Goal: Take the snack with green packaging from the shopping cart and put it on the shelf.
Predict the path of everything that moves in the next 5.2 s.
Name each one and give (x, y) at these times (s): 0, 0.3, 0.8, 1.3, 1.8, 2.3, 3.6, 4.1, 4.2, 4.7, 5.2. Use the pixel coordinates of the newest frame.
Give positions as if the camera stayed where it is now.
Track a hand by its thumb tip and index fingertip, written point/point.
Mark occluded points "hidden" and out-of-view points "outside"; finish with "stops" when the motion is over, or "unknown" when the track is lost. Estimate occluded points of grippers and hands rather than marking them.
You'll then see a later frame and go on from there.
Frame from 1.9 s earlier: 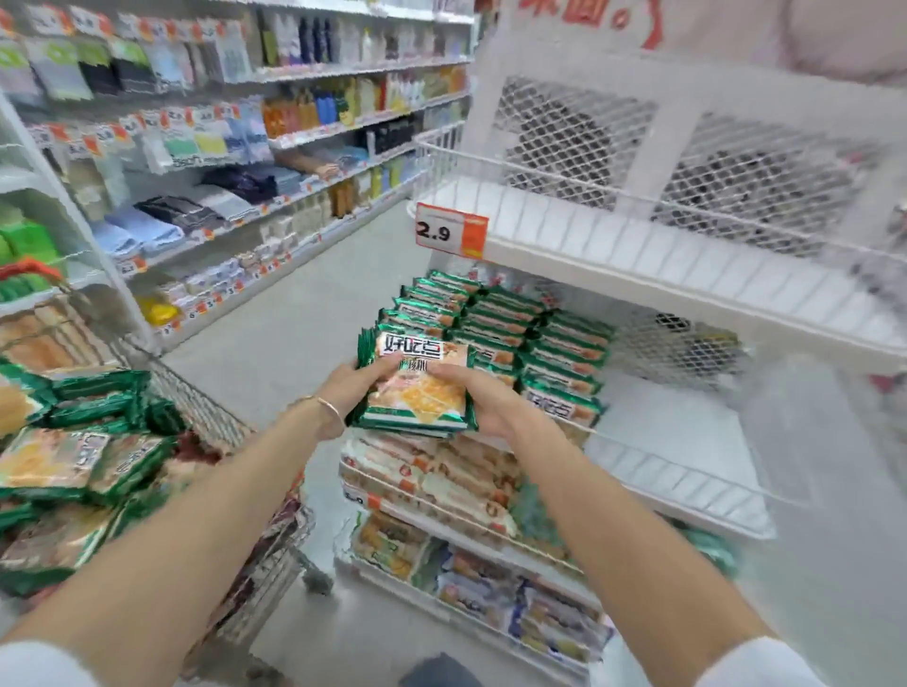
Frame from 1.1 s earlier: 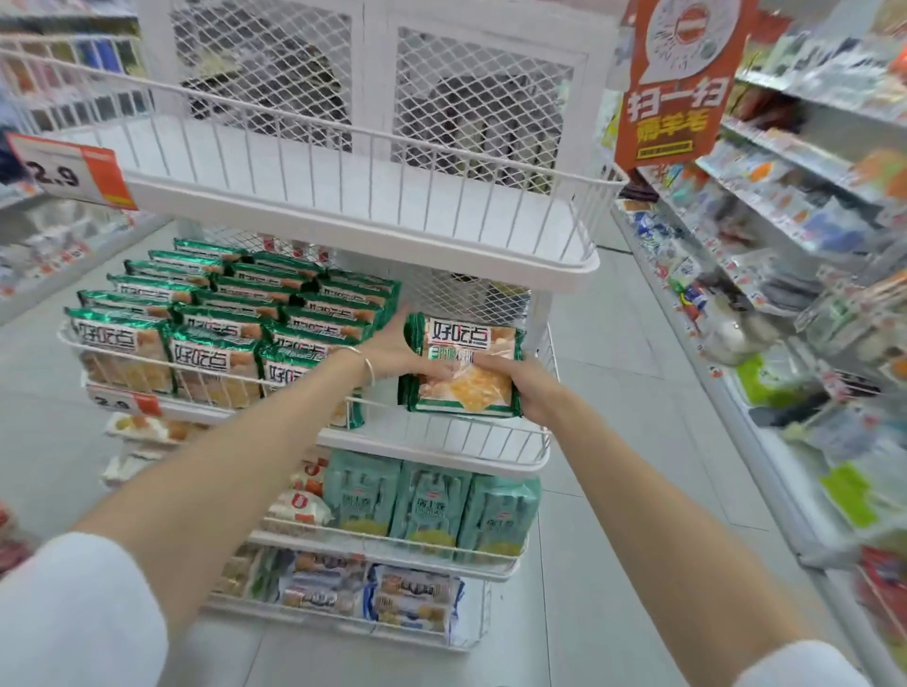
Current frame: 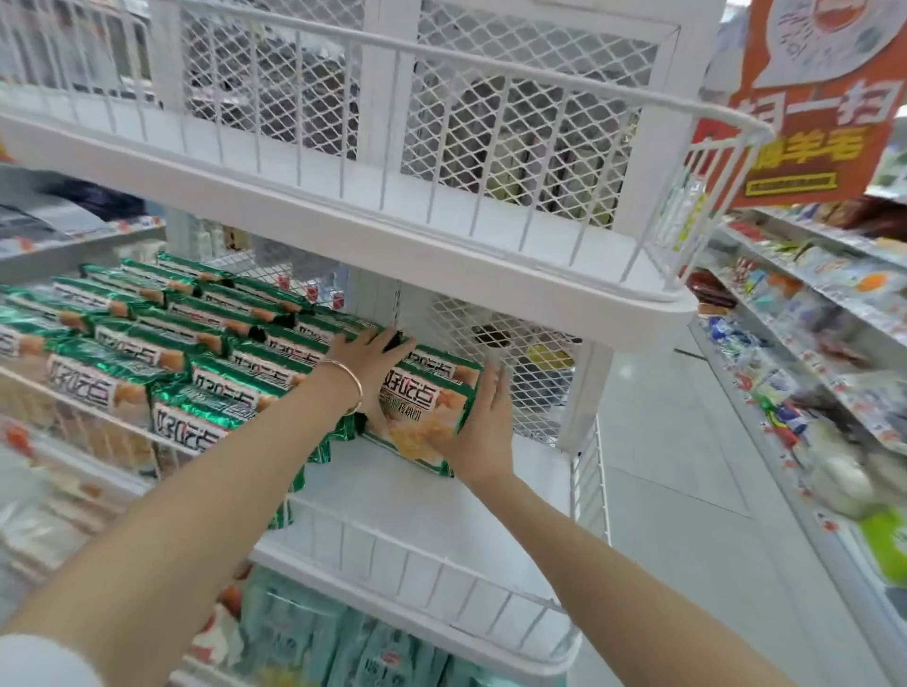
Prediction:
stack of green cracker packs: (424, 407) (424, 404) (432, 389) stops
left hand: (393, 432)/(415, 335) (400, 417)/(415, 332) (279, 366)/(258, 317) outside outside outside outside outside outside outside outside
right hand: (411, 428)/(482, 361) (428, 442)/(443, 365) (340, 404)/(379, 346) outside outside outside outside outside outside outside outside

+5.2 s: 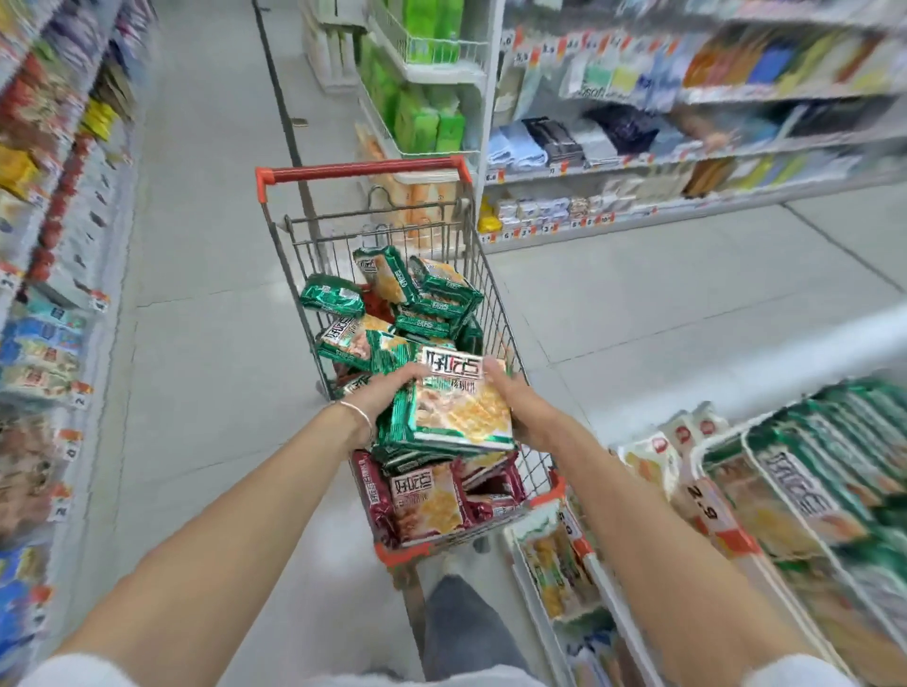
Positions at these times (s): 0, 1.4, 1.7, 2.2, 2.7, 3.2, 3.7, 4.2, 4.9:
stack of green cracker packs: (453, 402) outside outside outside outside outside stops
left hand: (437, 369)/(412, 382) outside outside outside outside outside (791, 530)/(773, 479) (434, 441)/(419, 416) (313, 397)/(307, 392)
right hand: (470, 362)/(481, 381) outside outside outside outside outside outside (511, 474)/(516, 438) (395, 369)/(356, 341)

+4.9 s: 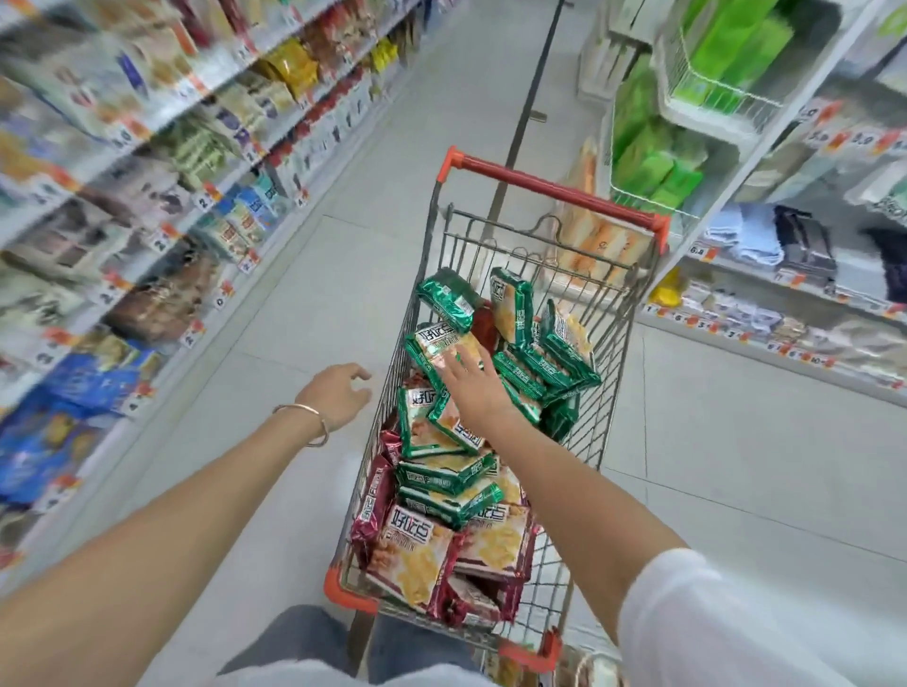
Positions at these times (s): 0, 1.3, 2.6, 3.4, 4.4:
stack of green cracker packs: (462, 415) (382, 385) (464, 462) hidden hidden
left hand: (366, 392)/(367, 381) (380, 357)/(352, 360) (468, 452)/(437, 438) unknown
right hand: (461, 408)/(442, 358) (459, 471)/(473, 494) (462, 470)/(464, 470) unknown

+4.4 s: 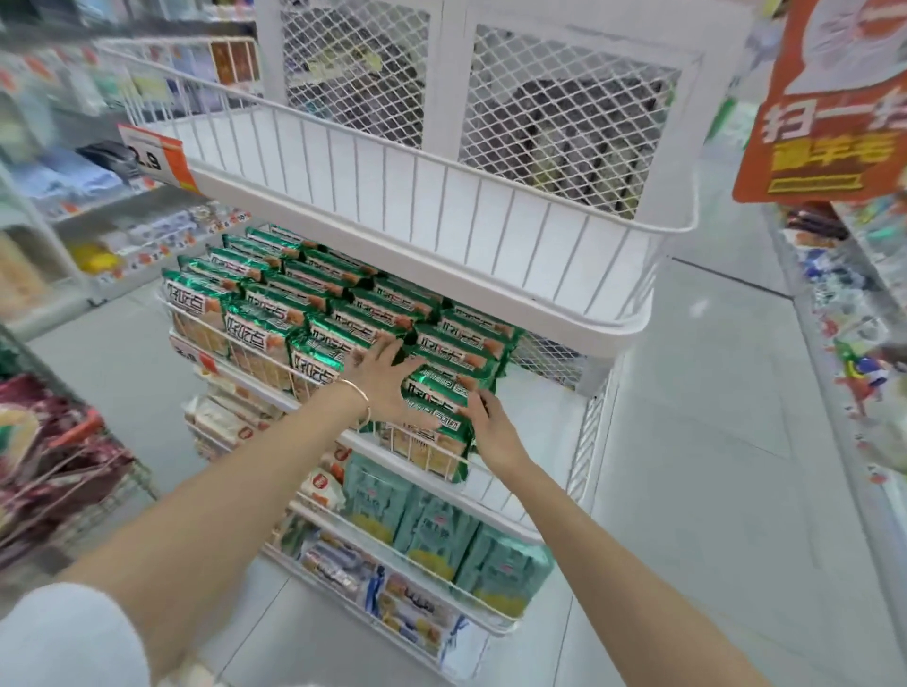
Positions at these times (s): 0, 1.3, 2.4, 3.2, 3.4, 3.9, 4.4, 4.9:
left hand: (438, 419)/(424, 356) (117, 398)/(108, 393) outside outside outside outside outside outside
right hand: (469, 393)/(476, 385) (220, 405)/(226, 361) outside outside outside outside outside outside

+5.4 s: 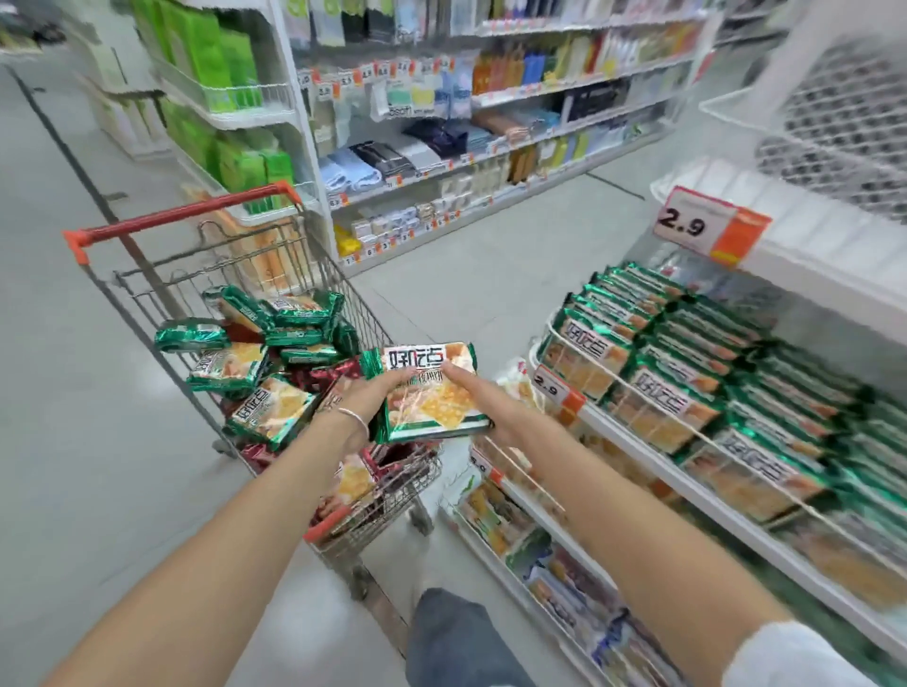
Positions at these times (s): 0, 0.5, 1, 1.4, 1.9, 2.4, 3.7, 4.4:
stack of green cracker packs: (428, 390) outside outside outside outside outside outside hidden
stack of green cracker packs: hidden hidden hidden hidden hidden hidden (289, 476) (238, 398)
left hand: (425, 361)/(395, 381) (874, 476)/(731, 427) outside outside outside outside (443, 513)/(412, 475) (176, 409)/(161, 414)
right hand: (433, 365)/(434, 391) (898, 475)/(841, 478) outside outside outside outside (543, 501)/(541, 464) (274, 385)/(287, 375)

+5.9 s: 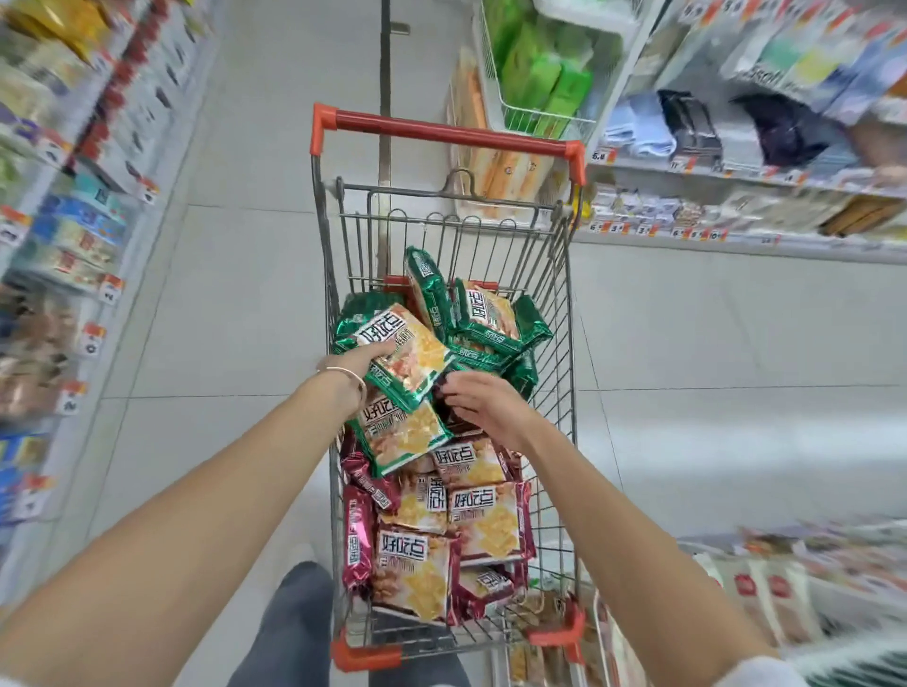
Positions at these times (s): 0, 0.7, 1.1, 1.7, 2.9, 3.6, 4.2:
stack of green cracker packs: (401, 354) (397, 368) (413, 366) (463, 376) outside hidden hidden
left hand: (403, 350)/(374, 360) (391, 349)/(358, 361) (405, 331)/(351, 352) (437, 340)/(411, 361) outside unknown
right hand: (447, 386)/(443, 380) (503, 339)/(496, 333) (501, 324)/(500, 338) (459, 362)/(461, 330) outside unknown

